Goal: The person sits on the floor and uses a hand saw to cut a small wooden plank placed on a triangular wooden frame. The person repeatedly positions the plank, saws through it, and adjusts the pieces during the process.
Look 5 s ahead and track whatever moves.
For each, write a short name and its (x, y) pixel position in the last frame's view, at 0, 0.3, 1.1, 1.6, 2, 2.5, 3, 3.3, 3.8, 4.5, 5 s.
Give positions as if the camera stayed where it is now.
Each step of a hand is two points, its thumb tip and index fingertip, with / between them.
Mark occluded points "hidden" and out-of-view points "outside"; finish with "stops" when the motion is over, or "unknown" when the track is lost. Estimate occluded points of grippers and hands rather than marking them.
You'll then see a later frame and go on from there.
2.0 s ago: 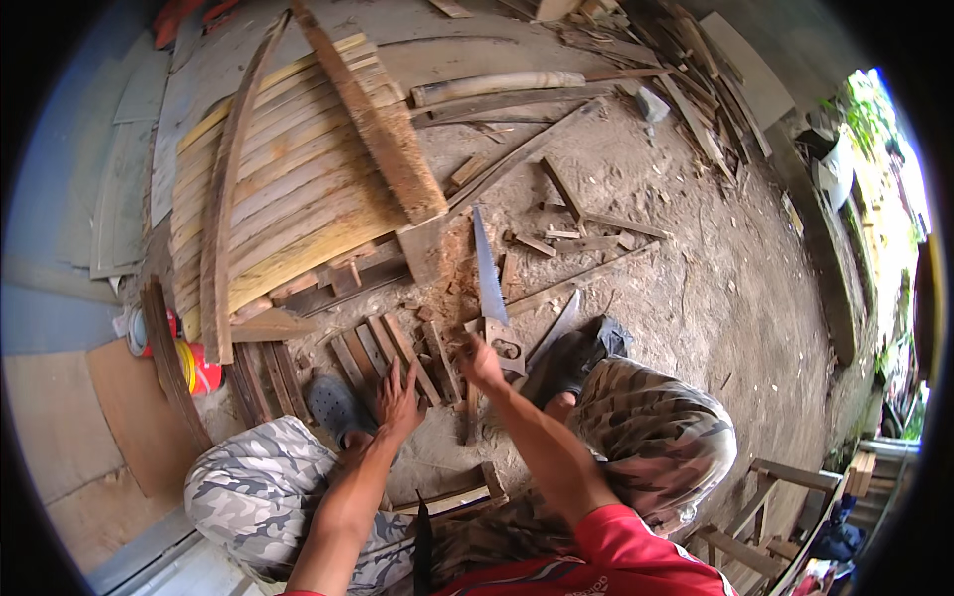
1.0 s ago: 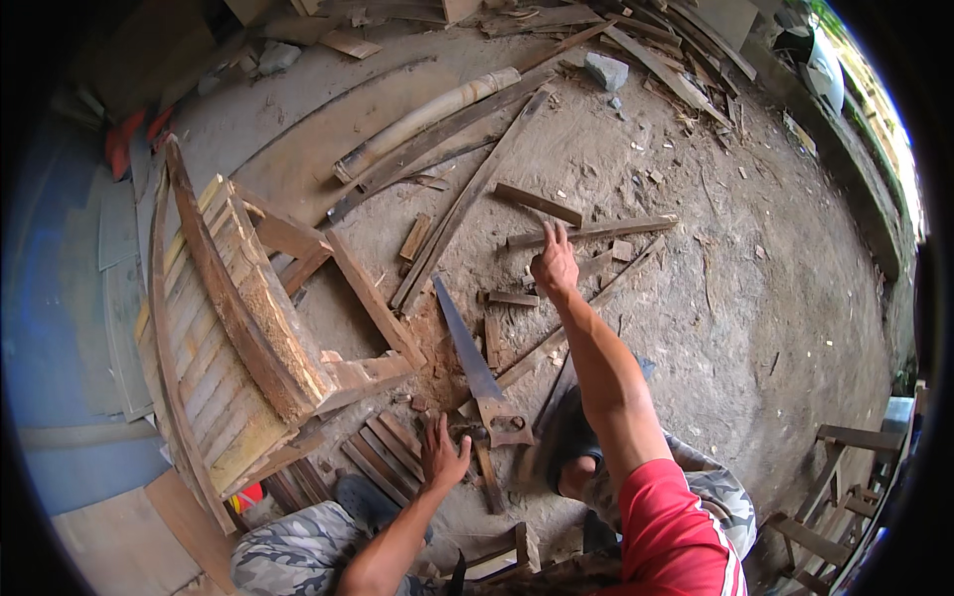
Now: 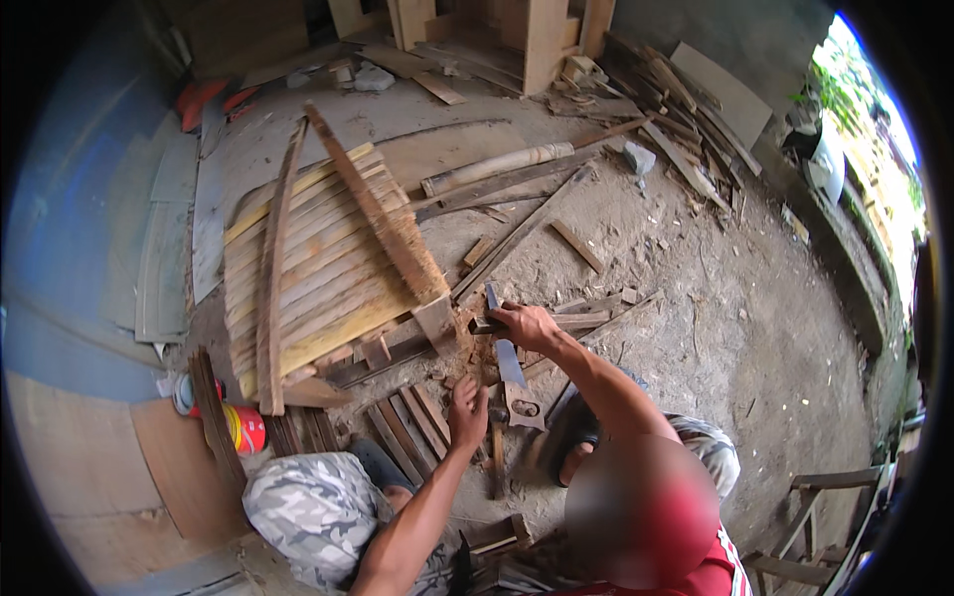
long dark wooden plank: (544, 322) (478, 377) (341, 441) (314, 377) (301, 428) (346, 465) (446, 413) (500, 406) (511, 408) (502, 415) (457, 413)
left hand: (484, 388)/(466, 376) (471, 360)/(458, 340) (247, 383)/(264, 348) (238, 398)/(271, 334) (244, 405)/(263, 338) (274, 374)/(292, 377) (336, 381)/(380, 376) (390, 437)/(383, 437) (410, 445)/(395, 449) (417, 447)/(404, 455) (391, 427)/(402, 429)
right hand: (496, 338)/(490, 314) (486, 373)/(466, 334) (525, 386)/(526, 329) (493, 386)/(511, 353) (499, 412)/(514, 379) (488, 449)/(488, 408) (498, 399)/(495, 377) (532, 393)/(526, 374) (550, 407)/(545, 389) (545, 414)/(539, 393) (533, 400)/(525, 370)

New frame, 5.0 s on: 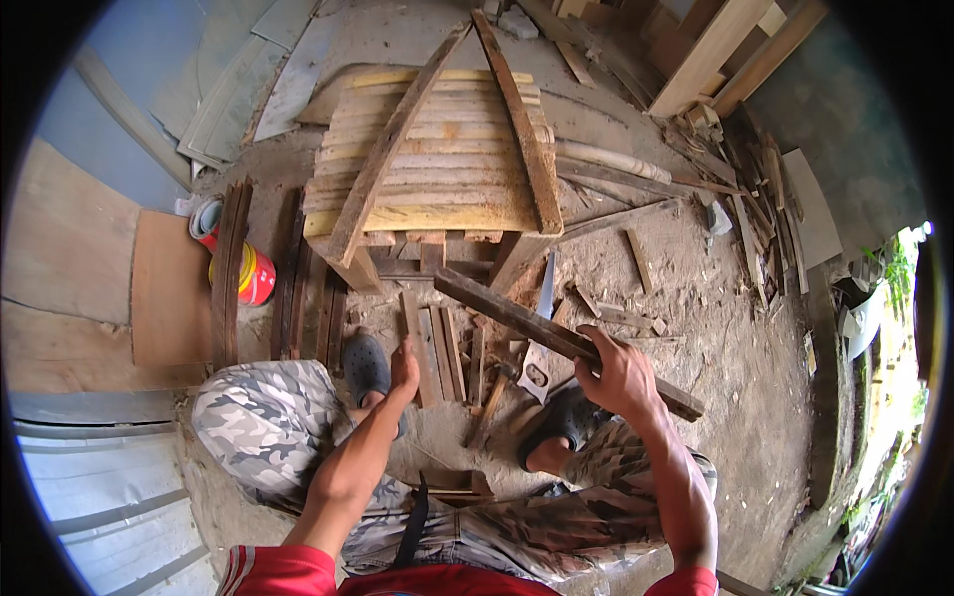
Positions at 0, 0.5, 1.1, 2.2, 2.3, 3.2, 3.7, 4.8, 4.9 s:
long dark wooden plank: (566, 343) (580, 261) (508, 290) (507, 294) (506, 297) (476, 288) (475, 294) (515, 290) (515, 293)
short flat brown wooden slat: (416, 347) (490, 268) (451, 213) (480, 199) (476, 206) (461, 213) (486, 217) (565, 270) (560, 274)
left hand: (425, 335)/(429, 342) (445, 233)/(481, 242) (458, 219)/(483, 215) (509, 236)/(519, 231) (506, 233)/(518, 230) (440, 172)/(454, 168) (442, 176)/(455, 174) (457, 227)/(404, 185) (455, 235)/(377, 182)
right hand: (597, 371)/(602, 343) (569, 333)/(580, 305) (494, 356)/(509, 330) (488, 365)/(498, 343) (488, 366)/(496, 343) (515, 344)/(487, 351) (484, 367)/(482, 367) (517, 337)/(549, 301) (524, 340)/(554, 303)

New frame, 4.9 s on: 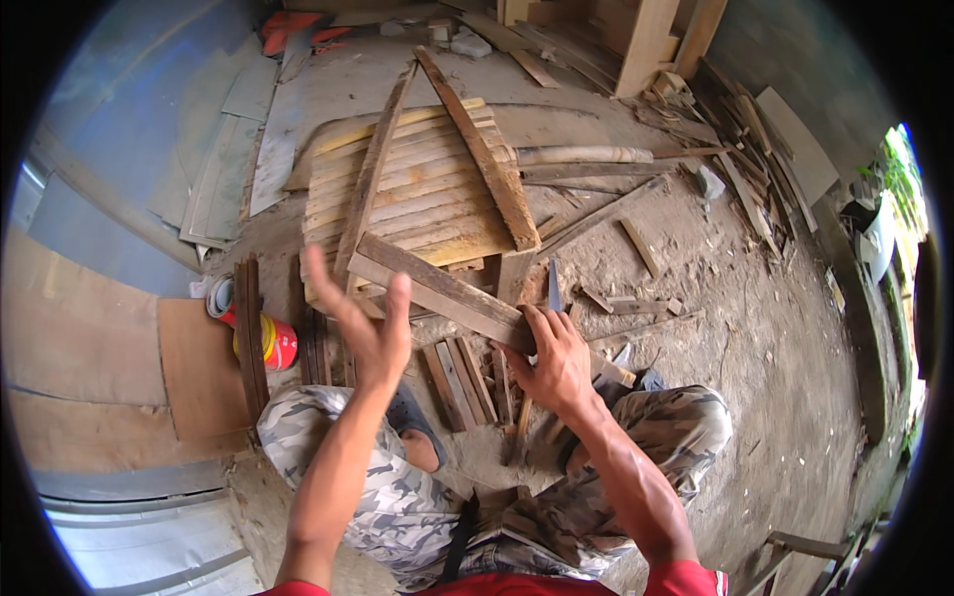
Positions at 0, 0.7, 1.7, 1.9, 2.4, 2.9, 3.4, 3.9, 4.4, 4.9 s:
hand saw with wooden handle: (555, 295) (555, 295) (561, 339) (581, 338) (692, 315) (703, 293) (672, 251) (635, 264) (677, 207) (668, 185)
long dark wooden plank: (489, 308) (563, 381) (506, 306) (513, 294) (528, 245) (495, 182) stops
short flat brown wooden slat: (440, 302) (505, 408) (463, 373) (471, 362) (469, 296) (444, 209) (435, 215) stops
left hand: (401, 276)/(327, 246) (490, 431)/(491, 391) (489, 375)/(469, 359) (504, 361)/(479, 342) (479, 316)/(467, 278) (480, 216)/(471, 173) (480, 224)/(465, 187) (494, 215)/(472, 186) (506, 215)/(475, 188) (507, 216)/(476, 199)
right hand: (509, 350)/(529, 308) (512, 418)/(500, 388) (544, 397)/(563, 381) (573, 369)/(592, 365) (713, 344)/(708, 362) (720, 332)/(710, 355) (684, 361)/(670, 373) (653, 374)/(646, 381) (660, 251)/(660, 245) (678, 210)/(667, 229)

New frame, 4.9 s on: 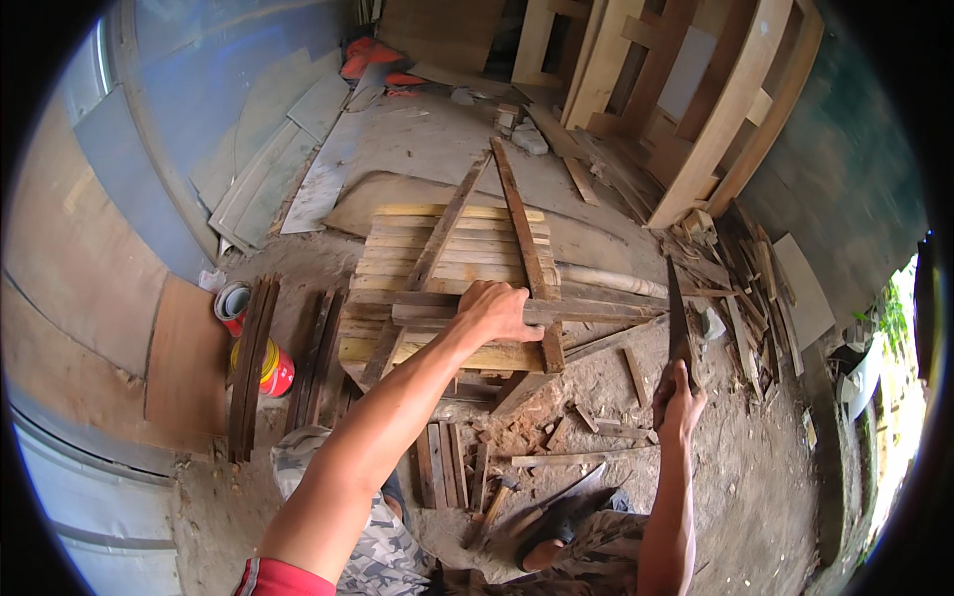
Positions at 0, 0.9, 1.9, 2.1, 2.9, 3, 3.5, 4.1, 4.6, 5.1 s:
hand saw with wooden handle: (680, 337) (683, 344) (678, 356) (670, 350) (669, 361) (669, 361) (650, 358) (546, 338) (500, 364) (513, 380)
left hand: (535, 337)/(510, 311) (534, 334)/(511, 303) (532, 335)/(517, 292) (528, 331)/(518, 286) (530, 336)/(519, 294) (535, 339)/(522, 297) (534, 336)/(525, 285) (424, 327)/(399, 304) (413, 323)/(396, 303) (410, 304)/(398, 308)
right hand: (683, 362)/(670, 377) (679, 392)/(671, 406) (670, 387)/(659, 403) (664, 390)/(654, 407) (663, 408)/(654, 422) (663, 409)/(655, 423) (648, 416)/(641, 429) (547, 432)/(546, 444) (500, 464)/(506, 472) (507, 474)/(513, 481)

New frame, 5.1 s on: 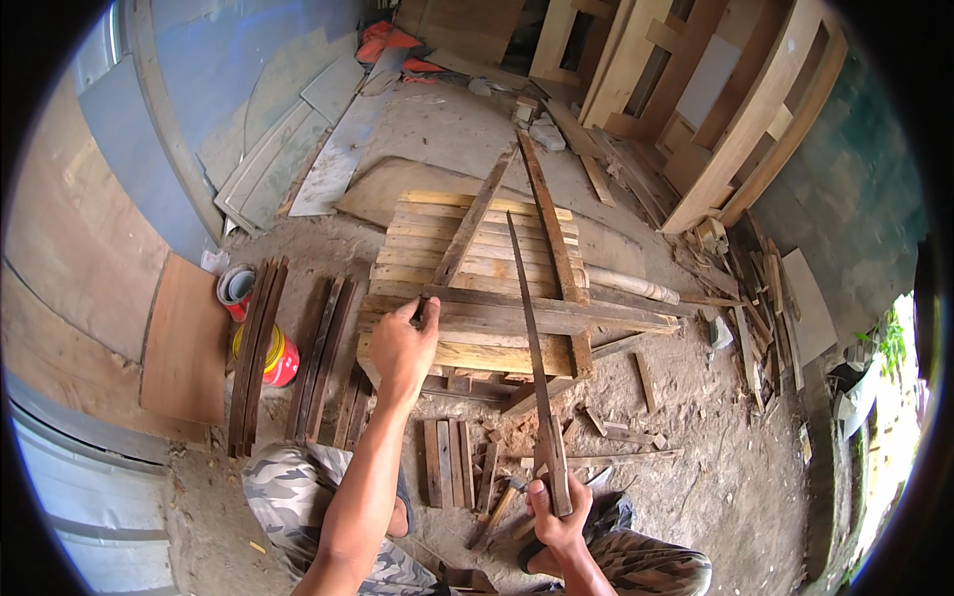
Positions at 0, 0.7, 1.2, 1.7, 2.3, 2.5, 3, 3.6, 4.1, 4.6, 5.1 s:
hand saw with wooden handle: (541, 384) (598, 378) (683, 396) (684, 396) (688, 403) (695, 397) (657, 398) (590, 404) (606, 413) stops
short flat brown wooden slat: (501, 320) (502, 319) (505, 318) (505, 318) (502, 318) (501, 316) (490, 312) stops
left hand: (438, 299)/(422, 302) (446, 302)/(413, 299) (451, 301)/(416, 302) (450, 300)/(416, 303) (463, 306)/(409, 267) (524, 335)/(520, 273) (528, 336)/(542, 292) (523, 328)/(541, 293) (522, 325)/(547, 295) (521, 329)/(553, 298) (524, 328)/(555, 300)
right hand: (532, 481)/(536, 487) (583, 470)/(579, 476) (689, 450)/(678, 465) (683, 452)/(672, 467) (683, 455)/(673, 469) (685, 456)/(674, 468) (638, 476)/(630, 481) (573, 486)/(579, 495) (585, 489)/(616, 454) (582, 495)/(610, 461) (585, 488)/(616, 451)

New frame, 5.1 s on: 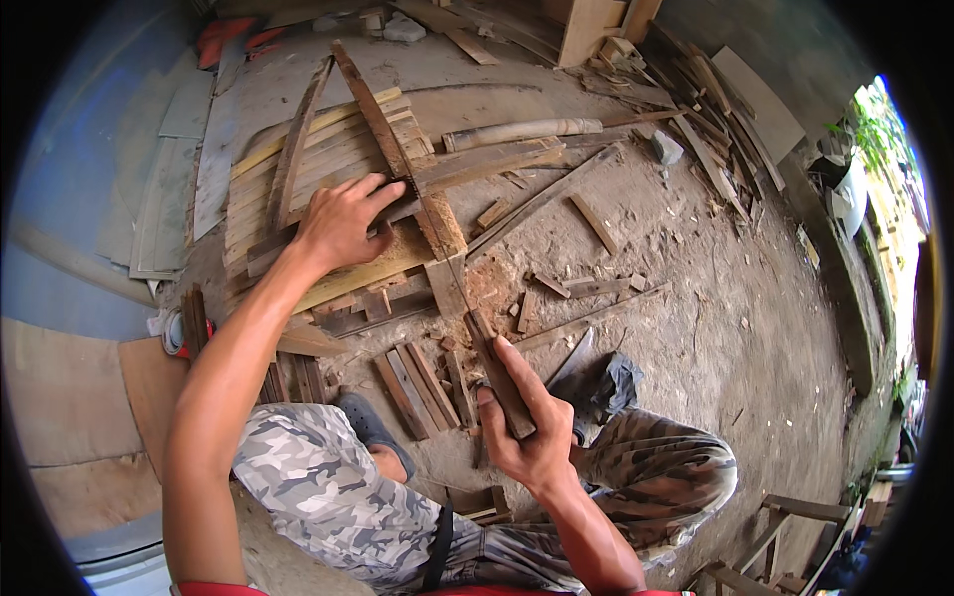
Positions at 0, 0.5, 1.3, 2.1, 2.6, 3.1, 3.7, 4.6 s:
hand saw with wooden handle: (462, 298) (458, 285) (460, 283) (469, 307) (467, 296) (459, 281) (440, 234) (447, 251)
right hand: (488, 395)/(504, 337) (489, 392)/(504, 329) (494, 388)/(509, 327) (503, 411)/(515, 351) (505, 401)/(518, 338) (499, 383)/(510, 320) (470, 319)/(481, 258) (470, 335)/(481, 274)

